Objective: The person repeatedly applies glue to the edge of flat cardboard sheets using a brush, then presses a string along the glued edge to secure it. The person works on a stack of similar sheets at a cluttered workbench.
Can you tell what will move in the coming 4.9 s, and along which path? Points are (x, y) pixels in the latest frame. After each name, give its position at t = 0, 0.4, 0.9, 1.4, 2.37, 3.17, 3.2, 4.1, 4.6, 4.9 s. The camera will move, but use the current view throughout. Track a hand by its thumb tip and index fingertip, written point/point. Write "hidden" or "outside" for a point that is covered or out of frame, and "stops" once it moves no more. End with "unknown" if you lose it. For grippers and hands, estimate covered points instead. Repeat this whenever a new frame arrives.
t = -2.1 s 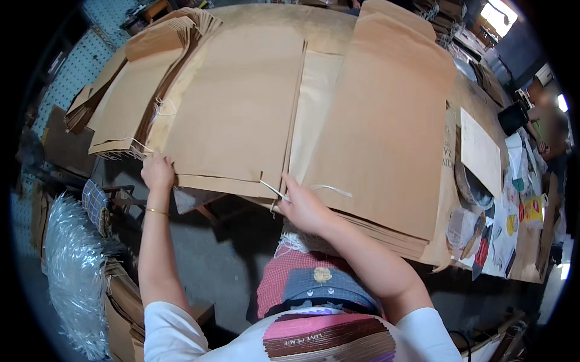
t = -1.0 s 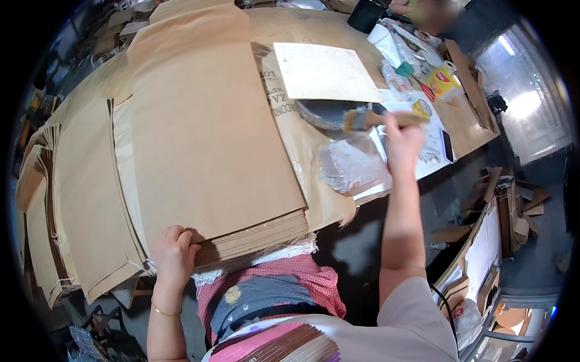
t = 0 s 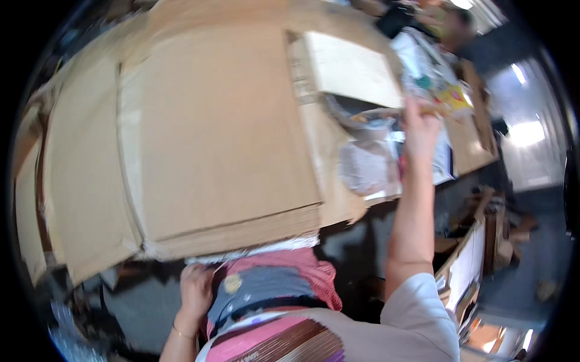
wooden-handled glue brush: (392, 112) (195, 223) (192, 211) (300, 183) (390, 174) stops
brown paper sheet: (222, 118) (222, 118) (222, 118) (222, 118) (222, 118) (222, 118) (222, 118) (224, 123) (227, 117) (227, 107)
white string: hidden hidden hidden hidden (241, 229) (242, 198) (241, 199) hidden hidden hidden
left hand: (211, 275)/(212, 270) (178, 269)/(176, 259) (185, 255)/(181, 250) (178, 253)/(177, 249) (143, 248)/(145, 249) (159, 218)/(159, 205) (162, 220)/(164, 205) (165, 211)/(159, 196) (172, 220)/(152, 197) (158, 214)/(136, 198)
right hand: (405, 97)/(402, 110) (213, 224)/(210, 213) (198, 211)/(200, 207) (298, 176)/(312, 181) (328, 216)/(321, 210) (314, 196)/(322, 188) (312, 197)/(320, 188) (300, 180)/(305, 162) (309, 190)/(330, 167) (330, 183)/(331, 165)

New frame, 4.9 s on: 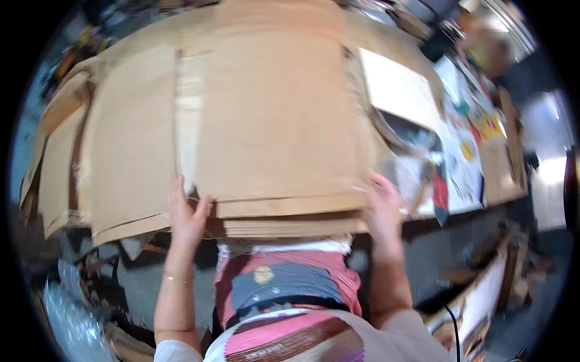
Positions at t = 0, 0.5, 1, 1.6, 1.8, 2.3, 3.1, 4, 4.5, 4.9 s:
wooden-handled glue brush: (423, 186) (423, 186) (423, 186) (424, 186) (426, 187) (288, 195) (284, 185) (341, 197) (427, 173) (419, 185)
brown paper sheet: (281, 109) (167, 118) (145, 134) (132, 140) stops
left hand: (200, 196)/(181, 177) (109, 228)/(115, 236) (98, 222)/(97, 224) (251, 259)/(253, 255) (253, 254)/(253, 252) (235, 260)/(234, 259) (224, 233)/(223, 224) (217, 231)/(217, 227) (221, 236)/(220, 234) (231, 280)/(228, 282)
right hand: (368, 190)/(371, 175) (255, 193)/(250, 177) (187, 215)/(189, 210) (422, 204)/(419, 189) (426, 205)/(424, 191) (292, 186)/(291, 183) (275, 181)/(284, 191) (331, 194)/(333, 194) (422, 177)/(425, 168) (291, 282)/(281, 274)

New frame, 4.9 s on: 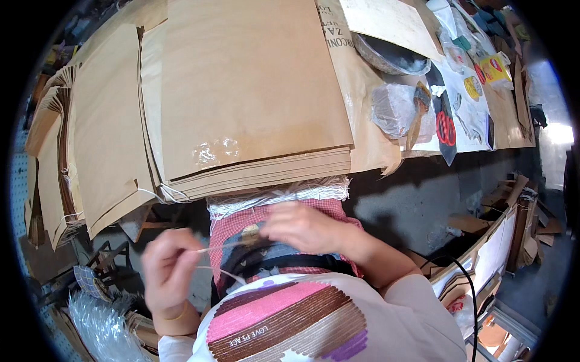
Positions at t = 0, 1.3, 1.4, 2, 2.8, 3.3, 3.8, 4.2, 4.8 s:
wooden-handled glue brush: (417, 115) (417, 115) (417, 115) (417, 115) (417, 115) (417, 115) (417, 115) (418, 111) (423, 55)
brown paper sheet: (249, 72) (249, 72) (241, 72) (243, 76) (239, 60) (170, 80) (94, 144) (99, 138) (99, 138)
white string: (227, 245) (262, 137) (254, 140) hidden hidden hidden hidden hidden hidden
left hand: (195, 248)/(194, 251) (188, 176)/(199, 156) (194, 177)/(198, 157) (184, 155)/(179, 157) (204, 171)/(174, 148) (130, 202)/(137, 207) (91, 209)/(81, 216) (185, 186)/(169, 160) (184, 174)/(166, 159)
right hand: (273, 240)/(262, 232) (340, 133)/(343, 123) (332, 135)/(328, 126) (326, 119)/(331, 119) (336, 127)/(343, 111) (289, 137)/(286, 123) (167, 194)/(161, 173) (421, 131)/(414, 112) (418, 49)/(421, 56)

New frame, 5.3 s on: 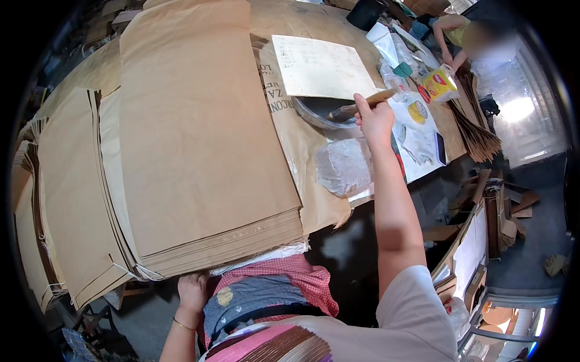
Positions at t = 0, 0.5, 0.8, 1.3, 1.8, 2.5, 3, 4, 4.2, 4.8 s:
wooden-handled glue brush: (362, 105) (285, 170) (177, 232) (192, 216) (272, 184) (362, 172) stops
brown paper sheet: (199, 127) (199, 127) (199, 127) (199, 127) (199, 127) (199, 127) (199, 127) (191, 145) stops
white string: hidden hidden hidden hidden hidden (224, 316) (213, 217) (214, 220) (205, 221) hidden
left hand: (205, 281)/(205, 278) (188, 294)/(189, 292) (168, 280)/(164, 274) (172, 270)/(168, 262) (164, 266)/(163, 268) (205, 334)/(205, 332) (139, 242)/(141, 241) (170, 256)/(163, 236) (166, 246)/(158, 235) (158, 228)/(153, 230)
right hand: (356, 94)/(360, 109) (298, 167)/(301, 158) (175, 241)/(168, 230) (183, 222)/(190, 219) (267, 181)/(280, 185) (249, 300)/(235, 294) (297, 193)/(297, 191) (276, 199)/(278, 197) (270, 188)/(274, 189) (273, 189)/(280, 185)

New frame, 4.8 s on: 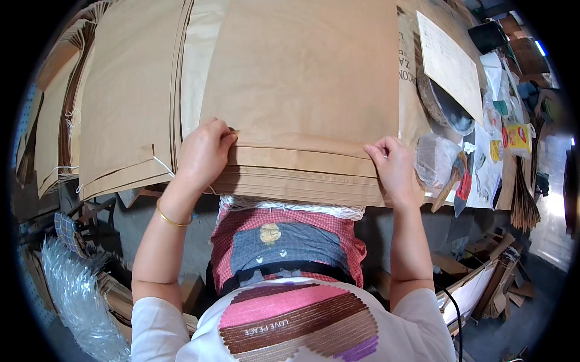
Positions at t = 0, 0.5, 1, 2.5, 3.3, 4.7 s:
wooden-handled glue brush: (452, 179) (452, 179) (452, 179) (448, 171) (462, 189) (391, 151)
brown paper sheet: (304, 68) (310, 69) (313, 51) (129, 83) stops
left hand: (231, 135)/(224, 134) (266, 177)/(232, 125) (214, 139)/(202, 123) outside (248, 214)/(250, 206) (222, 187)/(221, 184)
right hand: (371, 149)/(378, 150) (339, 166)/(372, 137) (414, 169)/(412, 151) (449, 173)/(446, 151) (457, 185)/(460, 190) (364, 136)/(369, 144)

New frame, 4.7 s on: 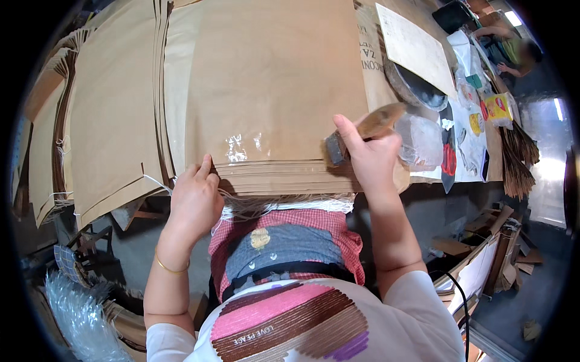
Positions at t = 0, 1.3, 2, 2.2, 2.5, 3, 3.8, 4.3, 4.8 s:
wooden-handled glue brush: (362, 132) (436, 148) stops
brown paper sheet: (276, 72) (276, 72) (276, 72) (276, 72) (276, 72) (273, 59) (278, 62) (279, 47) (277, 47)
white string: hidden (270, 231) (287, 141) (290, 142) (291, 144) hidden hidden hidden hidden
left hand: (210, 193)/(209, 190) (222, 273)/(218, 274) (203, 145)/(201, 144) (197, 151)/(198, 147) (201, 158)/(210, 139) (214, 156)/(209, 144) (216, 153)/(194, 127) (210, 148)/(194, 127) (210, 147)/(194, 126)
right hand: (335, 123)/(342, 131) (332, 208)/(324, 186) (361, 144)/(364, 142) (360, 148)/(365, 145) (357, 150)/(368, 145) (350, 138)/(350, 138) (351, 145)/(376, 126) (363, 145)/(376, 131) (363, 144)/(377, 130)

